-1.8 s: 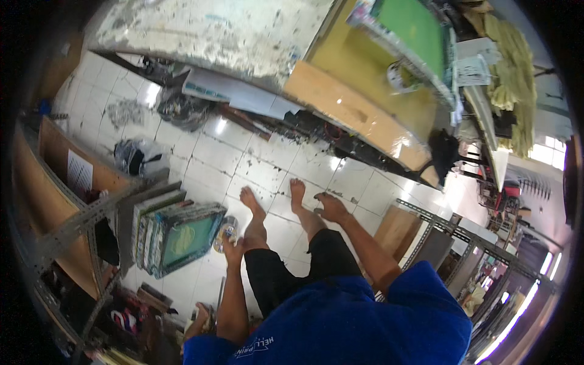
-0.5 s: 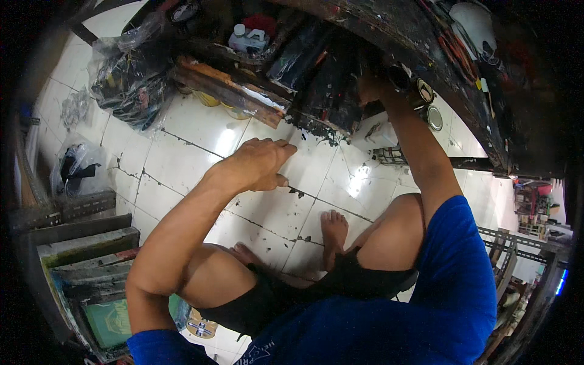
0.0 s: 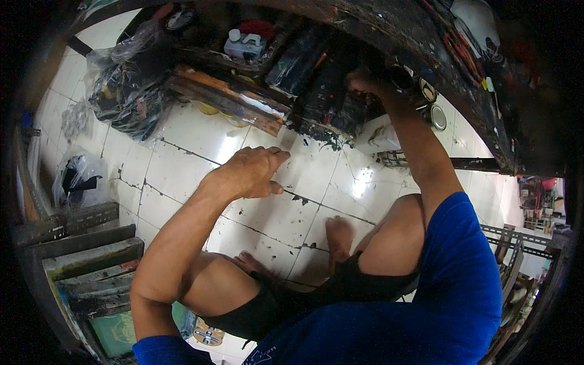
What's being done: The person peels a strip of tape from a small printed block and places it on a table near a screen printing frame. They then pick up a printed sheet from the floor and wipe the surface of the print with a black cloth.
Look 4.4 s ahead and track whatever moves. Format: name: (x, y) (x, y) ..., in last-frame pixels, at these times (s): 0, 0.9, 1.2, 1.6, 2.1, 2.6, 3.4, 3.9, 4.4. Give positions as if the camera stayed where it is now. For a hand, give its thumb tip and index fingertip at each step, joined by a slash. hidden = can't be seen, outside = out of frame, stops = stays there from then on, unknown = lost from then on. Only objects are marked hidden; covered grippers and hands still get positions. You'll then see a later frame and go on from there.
dark ink-stained squeegee block: hidden (355, 102) (344, 84) (255, 79) (227, 81) (229, 72) (203, 99) (208, 95) (207, 103)
small orange-edged squeegee blade: hidden hidden (338, 66) (260, 61) (231, 58) (245, 59) (224, 68) (225, 64) (224, 69)
left hand: (277, 192)/(283, 156) (281, 184)/(287, 149) (289, 151)/(283, 116) (249, 83)/(242, 73) (214, 80)/(211, 66) (218, 91)/(212, 62) (184, 66)/(196, 76) (186, 63)/(209, 64) (192, 69)/(209, 77)
right hand: (352, 90)/(350, 88) (369, 112)/(367, 94) (351, 92)/(341, 73) (267, 93)/(258, 73) (250, 71)/(245, 62) (249, 71)/(244, 58) (217, 78)/(239, 98) (216, 67)/(223, 91) (217, 90)/(229, 105)

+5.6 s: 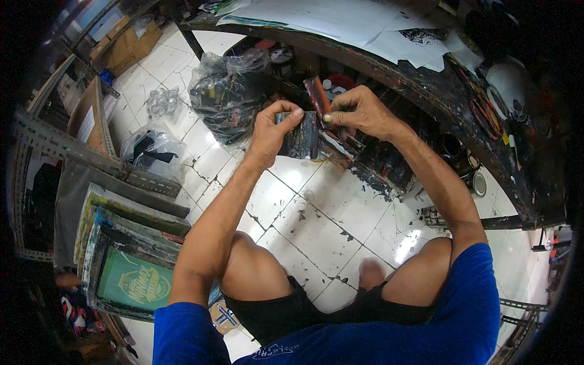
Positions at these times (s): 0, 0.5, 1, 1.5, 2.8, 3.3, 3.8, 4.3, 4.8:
dark ink-stained squeegee block: (297, 137) (290, 126) (281, 122) (271, 122) (273, 141) (277, 160) (280, 168) (287, 188) (282, 186)
small orange-edged squeegee blade: (318, 99) (316, 93) (318, 98) (307, 105) (298, 119) (305, 139) (311, 159) (315, 189) (310, 187)
left hand: (302, 114)/(301, 114) (279, 98)/(292, 102) (267, 96)/(289, 105) (247, 96)/(280, 110) (275, 111)/(273, 109) (294, 132)/(291, 124) (300, 145)/(301, 145) (313, 176)/(314, 174) (308, 175)/(308, 173)
right hand: (326, 119)/(328, 122) (327, 112)/(325, 109) (326, 118)/(322, 114) (316, 123)/(312, 118) (295, 131)/(297, 127) (301, 152)/(306, 153) (313, 162)/(315, 163) (419, 143)/(420, 121) (406, 121)/(406, 118)

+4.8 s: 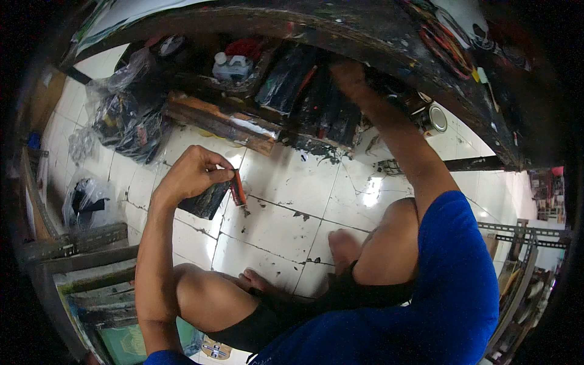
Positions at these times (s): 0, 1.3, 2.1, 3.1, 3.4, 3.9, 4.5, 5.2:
dark ink-stained squeegee block: (205, 200) (208, 197) (207, 196) (210, 173) (204, 157) (215, 181) (222, 176) (235, 185)
small orange-edged squeegee blade: (237, 188) (239, 185) (239, 182) (233, 132) (218, 112) (220, 118) (237, 109) (213, 97)
left hand: (229, 177)/(229, 172) (230, 175)/(229, 170) (229, 172)/(229, 167) (215, 132)/(218, 127) (200, 123)/(202, 117) (207, 126)/(215, 128) (215, 122)/(221, 125) (196, 121)/(208, 121)
right hand: (338, 67)/(337, 64) (355, 73)/(359, 68) (344, 73)/(348, 63) (229, 148)/(236, 153) (232, 126)/(234, 116) (224, 134)/(237, 113) (317, 167)/(315, 126) (256, 214)/(244, 150)

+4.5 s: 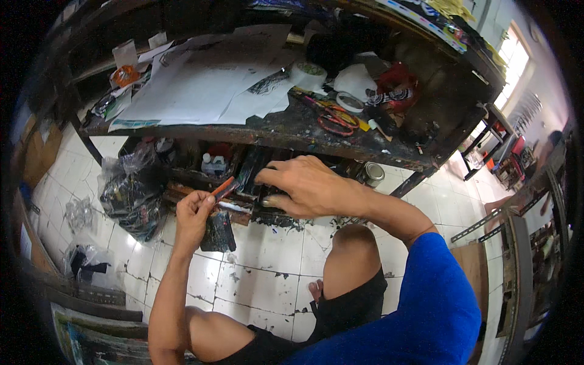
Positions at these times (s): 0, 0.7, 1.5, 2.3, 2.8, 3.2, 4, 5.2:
dark ink-stained squeegee block: (217, 233) (229, 227) (228, 210) (329, 108) hidden hidden hidden hidden
small orange-edged squeegee blade: (224, 189) (213, 178) (194, 175) (203, 170) (179, 216) (166, 246) hidden hidden
left hand: (211, 197)/(214, 200) (205, 191)/(210, 193) (189, 189)/(196, 190) (191, 188)/(198, 187) (177, 189)/(184, 193) (162, 259)/(170, 263) unknown
right hand: (271, 204)/(267, 185) (243, 238)/(233, 206) (241, 223)/(230, 185) (334, 101)/(344, 86) (342, 105)/(350, 92) (342, 118)/(358, 98) (451, 257)/(443, 254) (446, 291)/(439, 291)

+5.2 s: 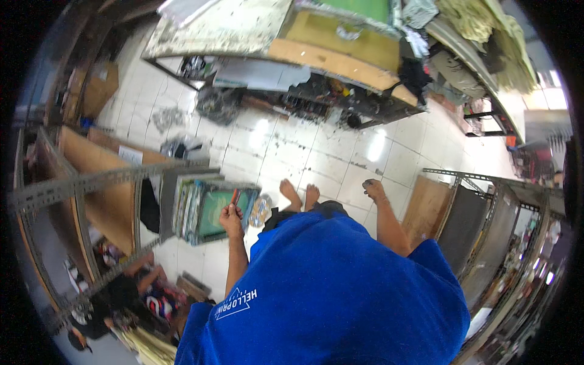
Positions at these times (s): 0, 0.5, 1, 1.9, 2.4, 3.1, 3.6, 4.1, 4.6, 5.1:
small orange-edged squeegee blade: (235, 198) (225, 120) (256, 83) (281, 54) (392, 37) outside (434, 61) outside (340, 2) (285, 40)
small black wiping rag: (413, 73) (413, 73) (422, 81) (504, 16) outside outside (502, 7) outside (380, 5) (323, 55)
large crumpled black cloth: (414, 84) (414, 84) (414, 84) (442, 7) (444, 2) outside (395, 52) (396, 64) stops
left hand: (232, 203)/(235, 205) (221, 128)/(224, 130) (249, 89)/(252, 93) (269, 51)/(273, 53) (379, 25)/(383, 28) unknown
right hand: (363, 183)/(365, 183) (410, 122)/(414, 121) (425, 88)/(429, 85) unknown

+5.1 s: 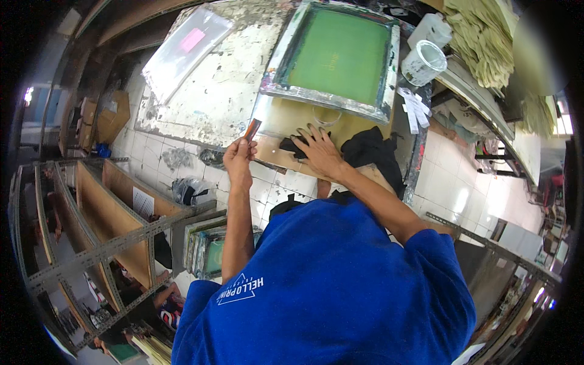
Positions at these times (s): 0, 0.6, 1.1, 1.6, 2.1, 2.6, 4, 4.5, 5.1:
small black wiping rag: (294, 146) (322, 113) (461, 34) (434, 15) (444, 21) (466, 22) (464, 44) (470, 38) (449, 14)
translucent plastic solvent bottle: (430, 31) (430, 31) (430, 31) (430, 31) (427, 31) (433, 24) (439, 11) (441, 15) (431, 32)
right hand: (299, 155)/(294, 136) (322, 124)/(321, 107) (461, 31)/(463, 27) (432, 26)/(438, 11) (438, 31)/(447, 14) (456, 21)/(462, 21) (466, 34)/(463, 31) (469, 28)/(469, 30) (439, 19)/(448, 11)

